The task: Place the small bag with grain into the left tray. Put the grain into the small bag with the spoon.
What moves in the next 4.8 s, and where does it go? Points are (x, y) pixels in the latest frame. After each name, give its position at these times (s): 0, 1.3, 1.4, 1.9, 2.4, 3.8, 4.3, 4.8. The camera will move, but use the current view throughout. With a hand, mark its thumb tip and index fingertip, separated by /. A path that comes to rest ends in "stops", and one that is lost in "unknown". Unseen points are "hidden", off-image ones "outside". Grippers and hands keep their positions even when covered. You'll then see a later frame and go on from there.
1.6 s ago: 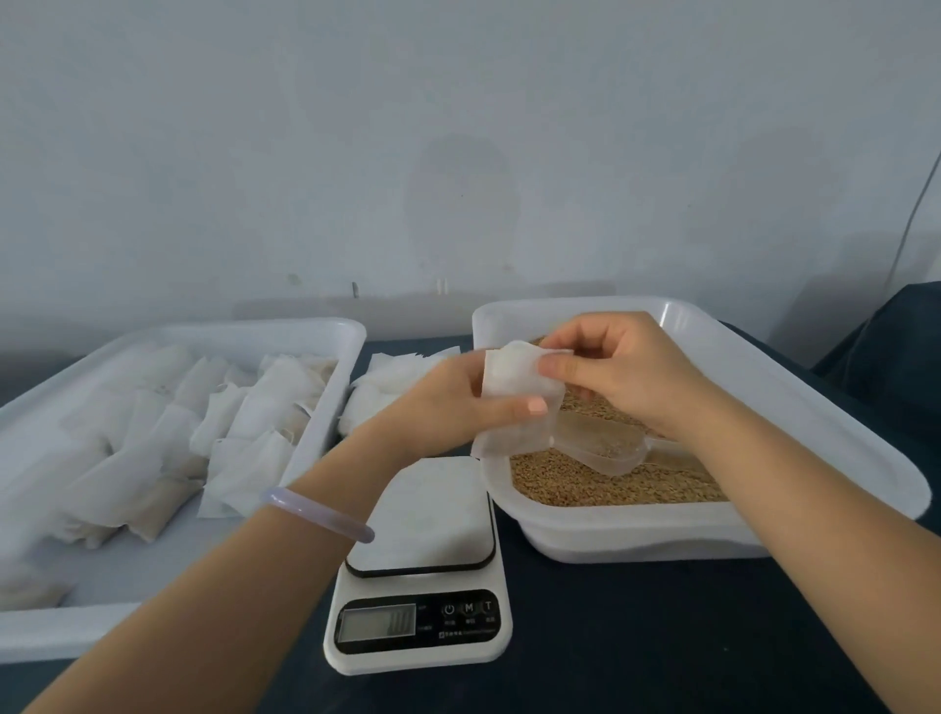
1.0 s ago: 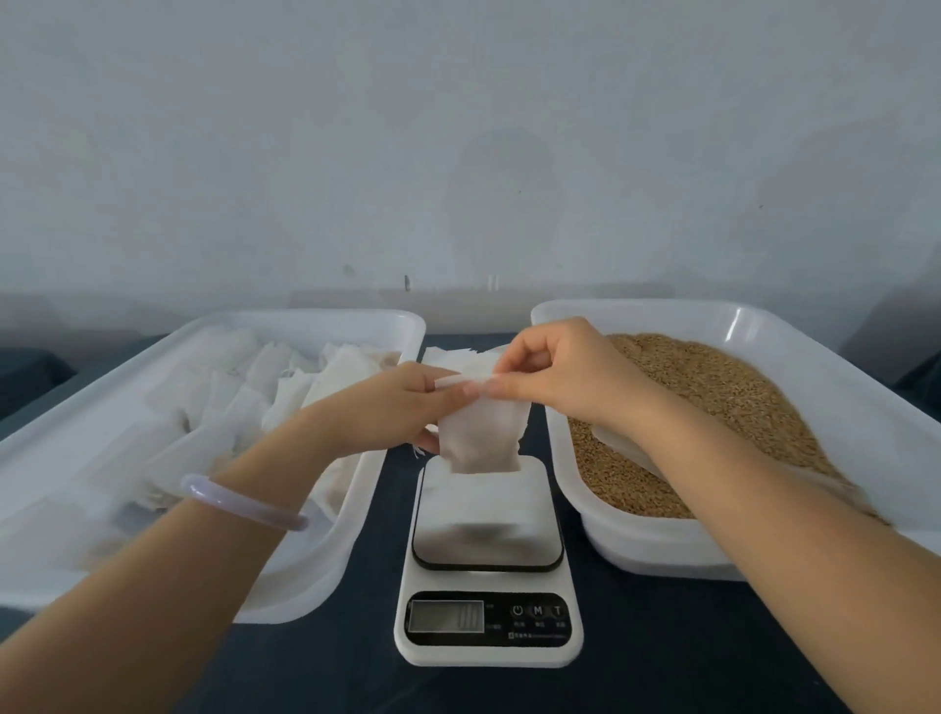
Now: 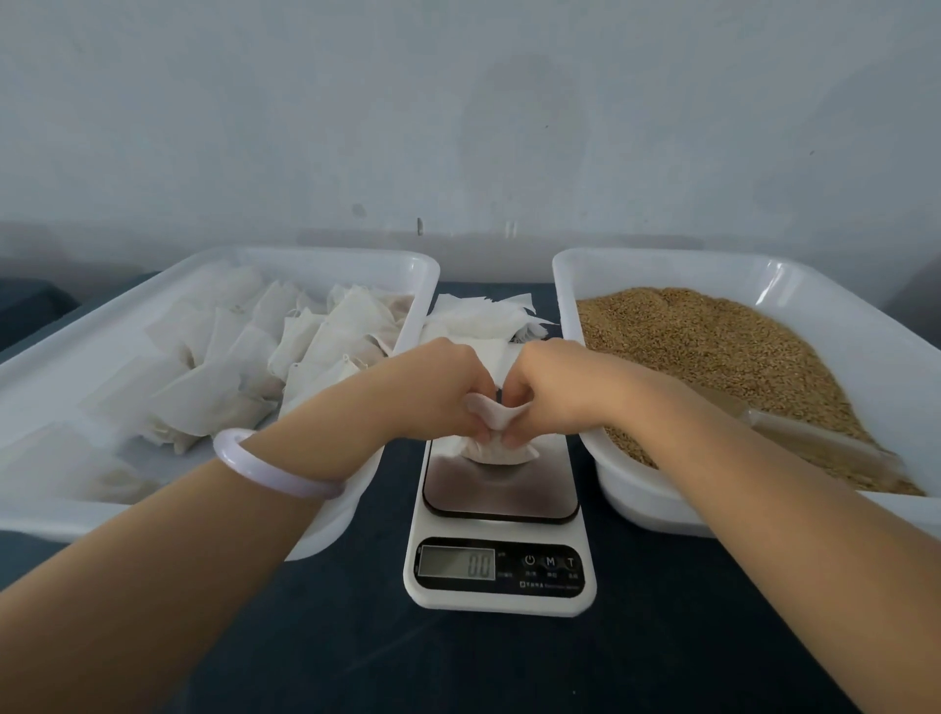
small white bag with grain: (498, 431) (501, 413) (500, 412) (501, 414) (500, 414) (500, 413) (517, 324) (690, 380)
left hand: (491, 429)/(483, 437) (512, 421)/(509, 376) (511, 418)/(509, 376) (503, 400)/(504, 377) (503, 399)/(503, 381) (495, 379)/(484, 387) (508, 313)/(489, 315) (493, 326)/(490, 305)
right hand: (497, 442)/(506, 432) (494, 431)/(499, 394) (493, 430)/(499, 394) (494, 427)/(499, 393) (496, 426)/(506, 403) (498, 399)/(520, 396) (488, 375)/(488, 347) (689, 412)/(700, 401)

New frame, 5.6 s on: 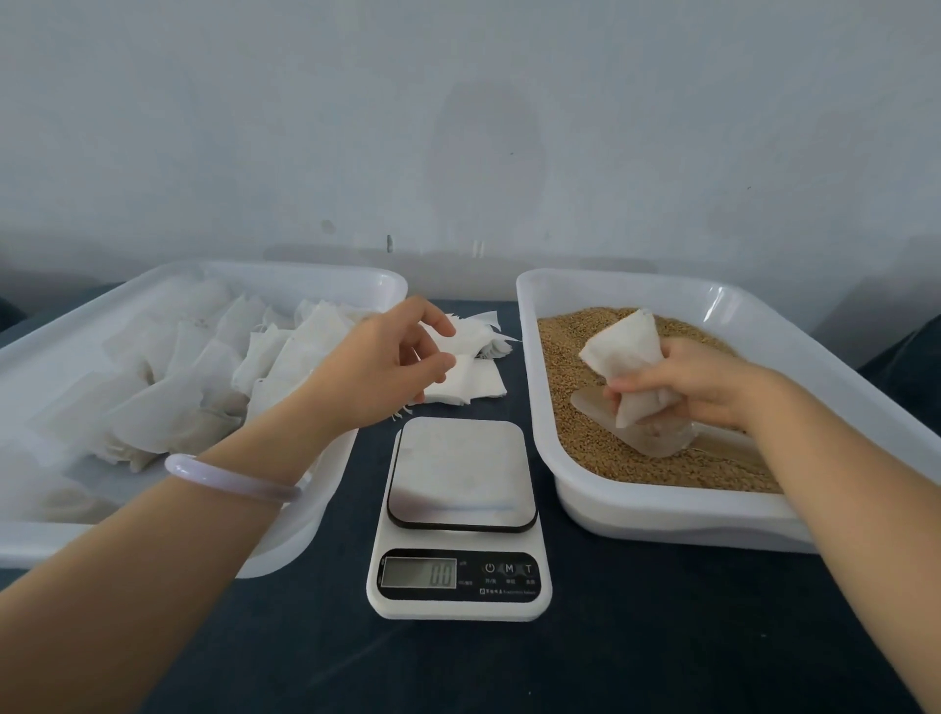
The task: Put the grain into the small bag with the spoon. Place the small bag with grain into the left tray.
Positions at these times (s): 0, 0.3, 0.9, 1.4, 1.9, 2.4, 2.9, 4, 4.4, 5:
small white bag with grain: (632, 365) (548, 306) (449, 427) (455, 444) (462, 442) (465, 438) (466, 435) (469, 435) (467, 431) (332, 297)
left hand: (447, 356)/(449, 338) (486, 373)/(478, 320) (465, 390)/(440, 405) (455, 445)/(450, 446) (453, 431)/(449, 435) (461, 410)/(464, 395) (458, 409)/(462, 397) (459, 409)/(462, 398) (463, 429)/(460, 401) (360, 308)/(342, 296)
right hand: (608, 385)/(600, 369) (528, 340)/(516, 312) (467, 415)/(507, 417) (463, 441)/(486, 445) (464, 450)/(478, 440) (456, 435)/(458, 405) (455, 431)/(458, 407) (457, 430)/(458, 405) (463, 415)/(479, 413) (365, 325)/(384, 258)

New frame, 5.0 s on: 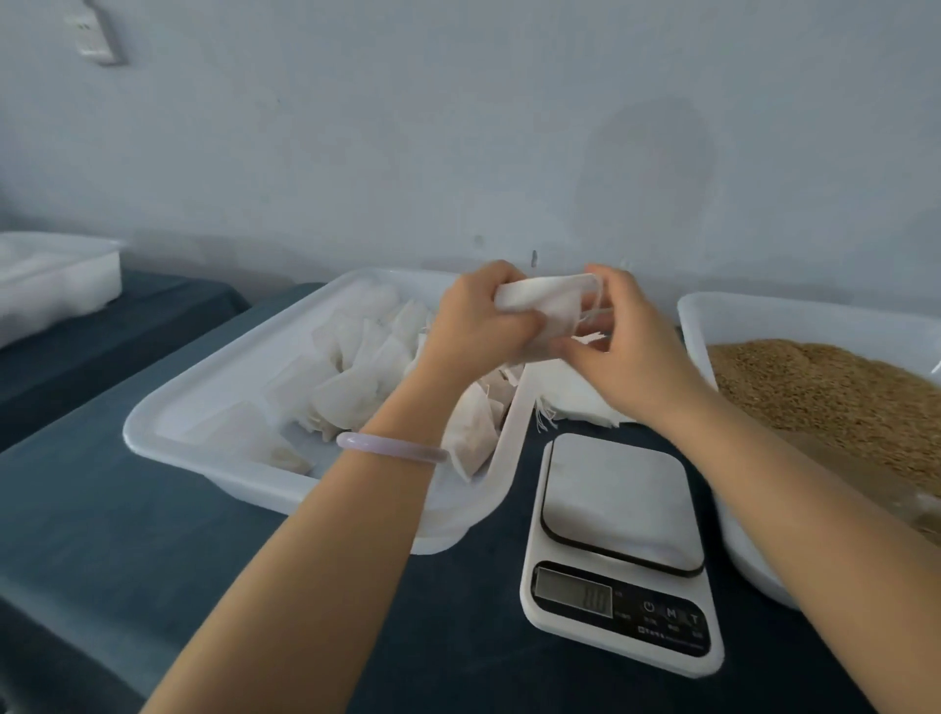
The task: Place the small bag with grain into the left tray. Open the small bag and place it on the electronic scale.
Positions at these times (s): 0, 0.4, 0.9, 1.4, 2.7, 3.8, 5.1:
small white bag with grain: (541, 312) (411, 407) (391, 414) (383, 416) (381, 404) stops
small white drawstring bag: hidden hidden hidden hidden (687, 345) (619, 385) (644, 418)
left hand: (537, 322)/(524, 310) (390, 387)/(390, 386) (369, 399)/(358, 390) (383, 368)/(381, 344) (687, 303)/(677, 355) (661, 354)/(638, 360) (672, 416)/(662, 417)
right hand: (540, 339)/(562, 275) (418, 391)/(415, 370) (422, 406)/(431, 420) (585, 356)/(586, 342) (693, 350)/(669, 324) (645, 370)/(668, 367) (679, 385)/(651, 377)

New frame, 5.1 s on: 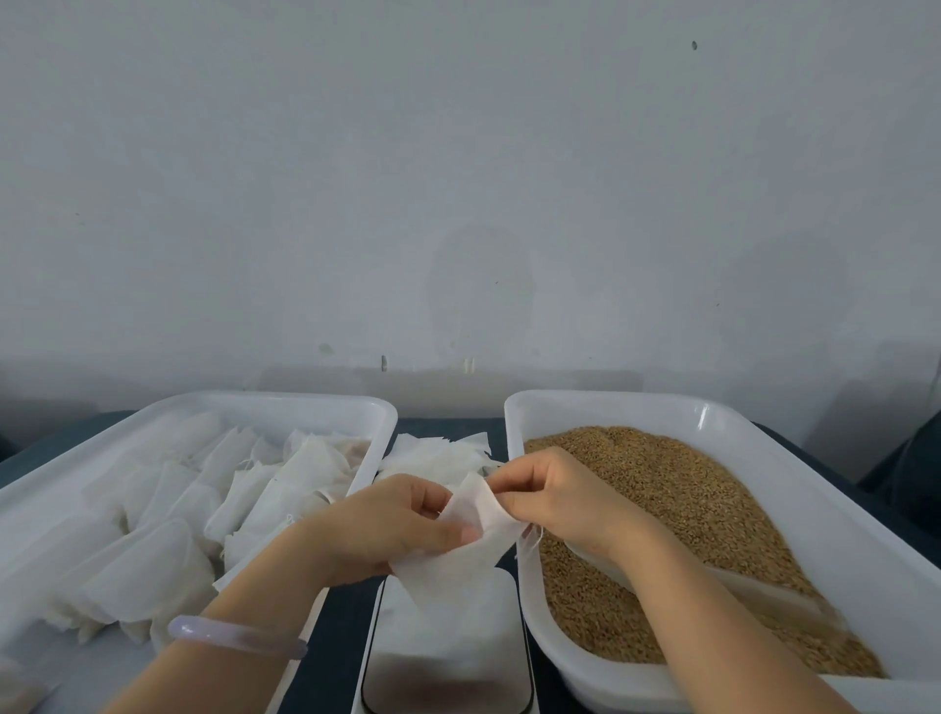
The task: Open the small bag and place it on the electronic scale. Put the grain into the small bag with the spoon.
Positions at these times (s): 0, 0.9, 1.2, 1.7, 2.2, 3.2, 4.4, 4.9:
small white drawstring bag: (459, 545) (426, 573) (432, 555) (440, 553) (440, 530) (567, 505) (602, 537) (605, 546)
clear plastic scoop: (709, 583) (709, 583) (709, 583) (683, 573) (671, 572) (771, 505) (740, 460) (738, 447)
left hand: (482, 539)/(480, 538) (486, 604)/(478, 597) (483, 602)/(460, 596) (496, 590)/(473, 582) (495, 559)/(483, 534) (609, 534)/(582, 495) (675, 548)/(621, 491) (667, 539)/(614, 500)
right hand: (486, 505)/(461, 500) (466, 563)/(435, 533) (496, 519)/(475, 493) (695, 597)/(694, 575) (684, 568)/(668, 550) (801, 503)/(768, 478) (745, 427)/(704, 404) (746, 412)/(701, 386)

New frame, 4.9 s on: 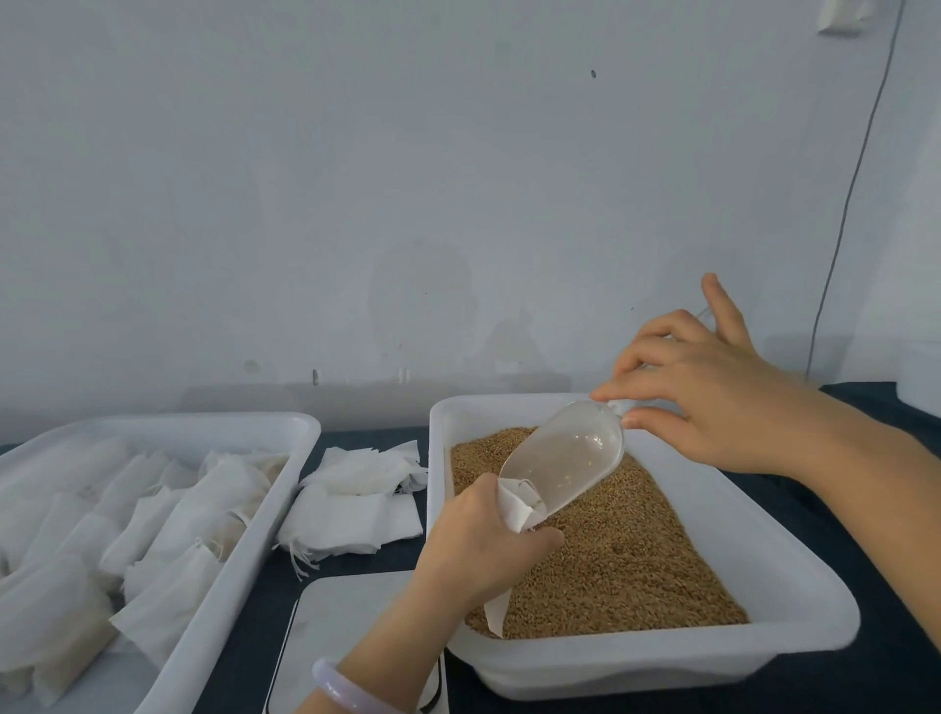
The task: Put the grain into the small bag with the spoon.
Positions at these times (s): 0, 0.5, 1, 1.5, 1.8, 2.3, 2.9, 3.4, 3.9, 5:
small white drawstring bag: (507, 537) (492, 533) (493, 537) (488, 536) (490, 538) (494, 544) stops
clear plastic scoop: (595, 436) (625, 464) (584, 566) (598, 534) (620, 476) (593, 460) (591, 458) (590, 447) (618, 535) (602, 462)
left hand: (559, 525)/(517, 494) (526, 506)/(492, 510) (524, 510)/(491, 514) (524, 515)/(487, 515) (530, 524)/(488, 517) (553, 536)/(489, 524) (555, 526)/(502, 506) (556, 525)/(498, 511) (551, 522)/(494, 521) (545, 530)/(493, 515)
right hand: (615, 405)/(581, 384) (652, 440)/(628, 431) (593, 540)/(567, 530) (604, 526)/(589, 514) (647, 467)/(625, 451) (615, 428)/(589, 419) (604, 424)/(577, 407) (615, 416)/(589, 401) (622, 505)/(596, 494) (624, 438)/(599, 426)

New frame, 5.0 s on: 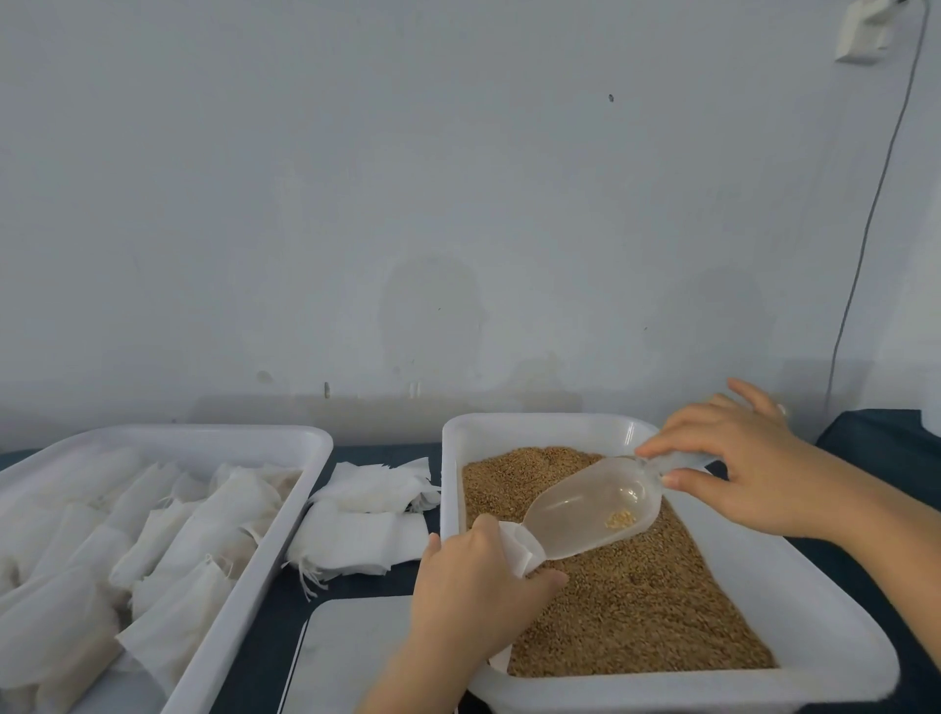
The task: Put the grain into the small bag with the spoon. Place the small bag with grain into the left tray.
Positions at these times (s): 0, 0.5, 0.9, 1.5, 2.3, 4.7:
small white drawstring bag: (512, 574) (515, 574) (513, 574) (513, 575) (515, 576) (365, 628)
clear plastic scoop: (628, 493) (613, 485) (662, 508) (651, 535) (614, 486) (616, 602)
left hand: (563, 560)/(509, 542) (561, 560)/(515, 543) (536, 559)/(506, 559) (537, 557)/(507, 557) (566, 554)/(513, 543) (351, 625)/(334, 629)
right hand: (646, 466)/(621, 452) (635, 452)/(600, 431) (668, 479)/(639, 460) (672, 529)/(651, 507) (631, 455)/(599, 439) (376, 635)/(401, 624)

